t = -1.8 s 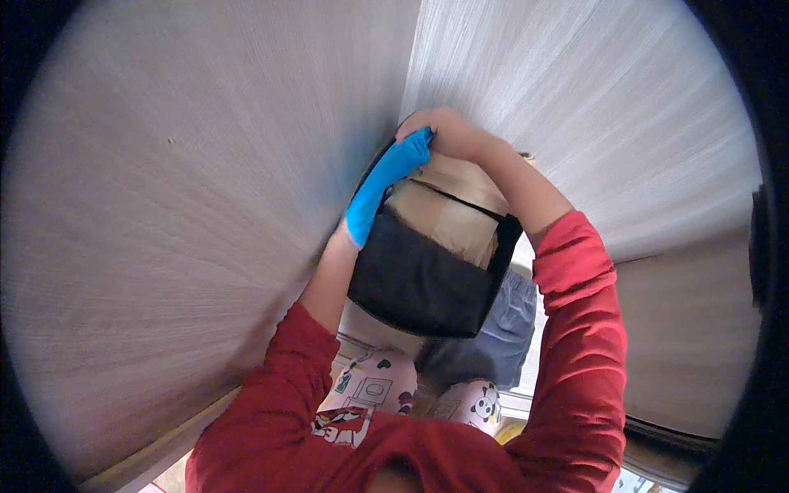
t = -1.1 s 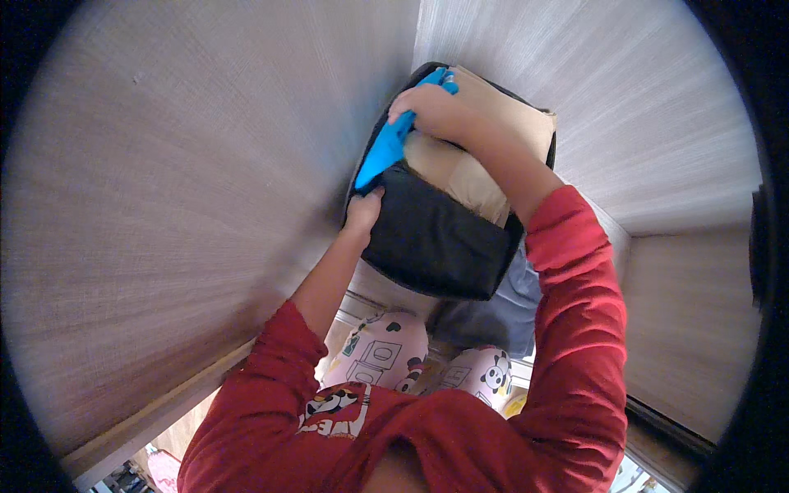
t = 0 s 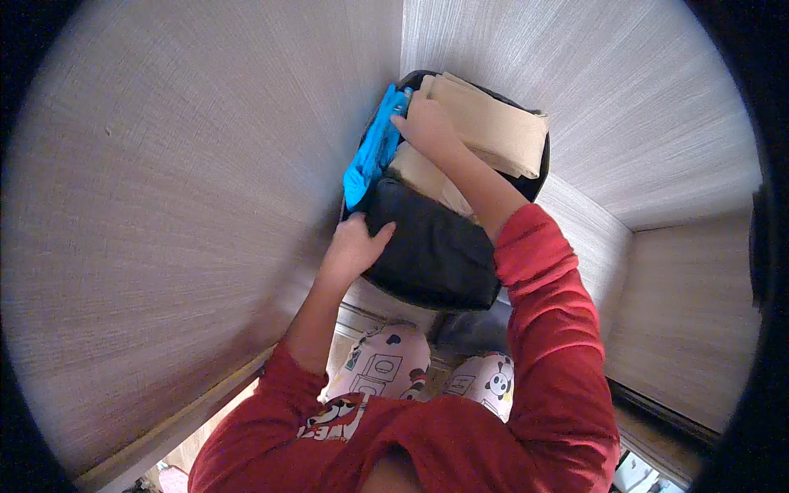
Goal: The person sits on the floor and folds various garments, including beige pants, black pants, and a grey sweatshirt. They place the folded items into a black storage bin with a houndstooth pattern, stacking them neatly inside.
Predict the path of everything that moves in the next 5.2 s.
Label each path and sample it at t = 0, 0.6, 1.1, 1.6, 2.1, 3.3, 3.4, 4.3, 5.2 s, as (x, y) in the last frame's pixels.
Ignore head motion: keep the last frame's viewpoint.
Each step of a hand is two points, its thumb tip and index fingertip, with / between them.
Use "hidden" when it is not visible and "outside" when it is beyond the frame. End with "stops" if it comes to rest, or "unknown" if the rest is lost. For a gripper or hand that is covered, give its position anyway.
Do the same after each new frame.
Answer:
bright blue folded garment: (375, 144) (390, 131) (390, 138) (382, 137) (378, 132) (357, 120) stops
grey fleece pants: (477, 332) (477, 332) (477, 332) (477, 332) (477, 332) (486, 280) (485, 282) (483, 272) (470, 294)
left hand: (392, 226)/(358, 208) (387, 179)/(374, 170) (375, 183)/(371, 171) (369, 169)/(368, 166) (368, 194)/(353, 177) (451, 272)/(448, 274) (443, 273)/(445, 277) (455, 277)/(454, 275) (446, 267)/(444, 271)
right hand: (399, 114)/(411, 109) (397, 99)/(415, 92) (397, 105)/(423, 90) (399, 94)/(416, 77) (511, 137)/(509, 127) (511, 301)/(506, 305) (519, 302)/(512, 305) (505, 273)/(513, 250) (501, 289)/(497, 285)

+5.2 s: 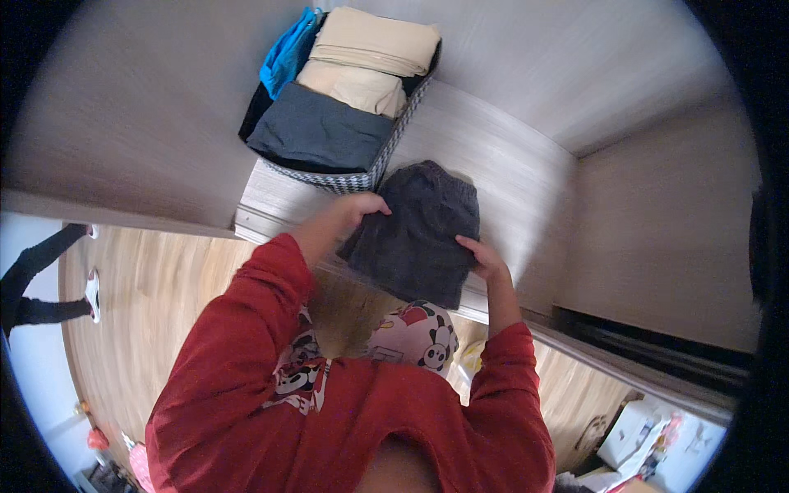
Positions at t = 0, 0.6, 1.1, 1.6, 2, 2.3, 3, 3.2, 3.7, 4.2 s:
bright blue folded garment: (288, 52) (288, 52) (288, 52) (288, 52) (288, 52) (288, 52) (285, 44) (263, 36) (230, 5) (230, 5)
grey fleece pants: (417, 234) (425, 230) (391, 161) (335, 214) (358, 152) (374, 160) outside outside (308, 87) (328, 126)
left hand: (393, 211)/(392, 218) (390, 190)/(405, 192) (316, 138)/(318, 140) (309, 252)/(352, 192) (327, 176)/(343, 153) (340, 174)/(353, 150) (284, 85)/(283, 63) (257, 79)/(255, 58) (261, 103)/(285, 103) (296, 151)/(310, 144)
right hand: (459, 237)/(456, 237) (514, 229)/(510, 216) (524, 155)/(521, 141) (410, 123)/(395, 110) (485, 173)/(430, 151) (431, 176)/(421, 171) (416, 10)/outside outside (305, 118)/(280, 116) (387, 117)/(399, 113)

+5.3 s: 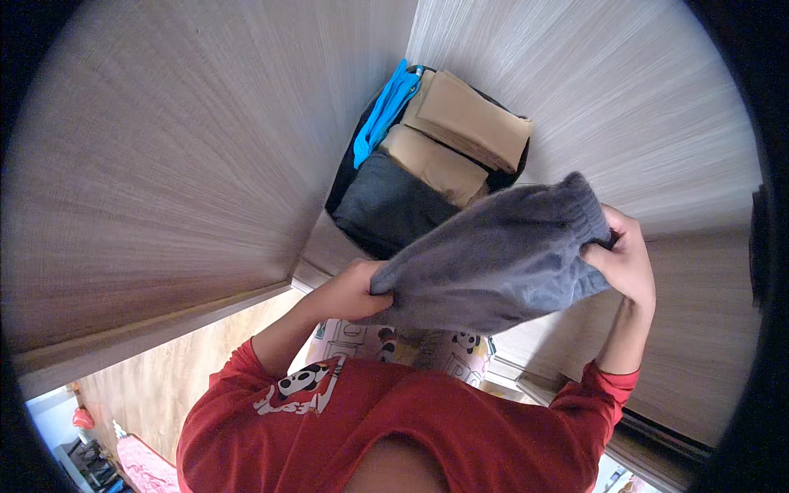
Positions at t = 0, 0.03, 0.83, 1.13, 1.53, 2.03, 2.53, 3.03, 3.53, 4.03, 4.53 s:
grey fleece pants: (491, 261) (492, 265) (380, 189) (364, 197) (366, 198) (402, 239) (525, 304) (437, 328) (390, 358) (413, 366) (401, 360)
left hand: (390, 301)/(404, 282) (391, 302)/(406, 283) (354, 174)/(382, 172) (335, 180)/(365, 177) (320, 200)/(320, 168) (323, 280)/(351, 217) (400, 312)/(426, 301) (355, 300)/(367, 274) (293, 327)/(311, 300) (358, 372)/(404, 351) (359, 388)/(392, 384)
right hand: (588, 248)/(575, 220) (589, 245)/(576, 218) (358, 264)/(358, 245) (445, 211)/(464, 202) (447, 191)/(470, 158) (478, 237)/(458, 192) (618, 265)/(595, 238) (522, 329)/(515, 308) (468, 346)/(465, 334) (478, 347)/(477, 342) (479, 344)/(469, 328)

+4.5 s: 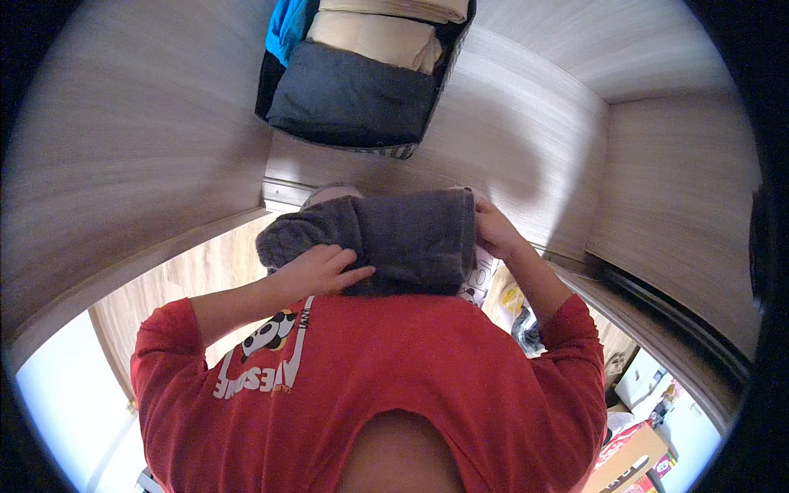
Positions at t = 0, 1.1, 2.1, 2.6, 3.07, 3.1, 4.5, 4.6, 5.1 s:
grey fleece pants: (376, 242) (373, 179) (299, 60) (293, 64) (291, 70) (291, 70) (312, 87) (300, 85) (306, 91)
left hand: (342, 281)/(372, 268) (301, 208)/(324, 179) (288, 66)/(274, 34) (326, 61)/(330, 46) (307, 80)/(307, 75) (307, 80)/(307, 75) (334, 41)/(325, 32) (307, 41)/(297, 29) (323, 19)/(305, 24)
right hand: (456, 210)/(445, 197) (421, 175)/(428, 88) (308, 16)/(322, 10) (330, 19)/(338, 7) (321, 96)/(323, 84) (320, 95)/(321, 85) (334, 40)/(324, 44) (316, 46)/(314, 47) (306, 47)/(310, 54)

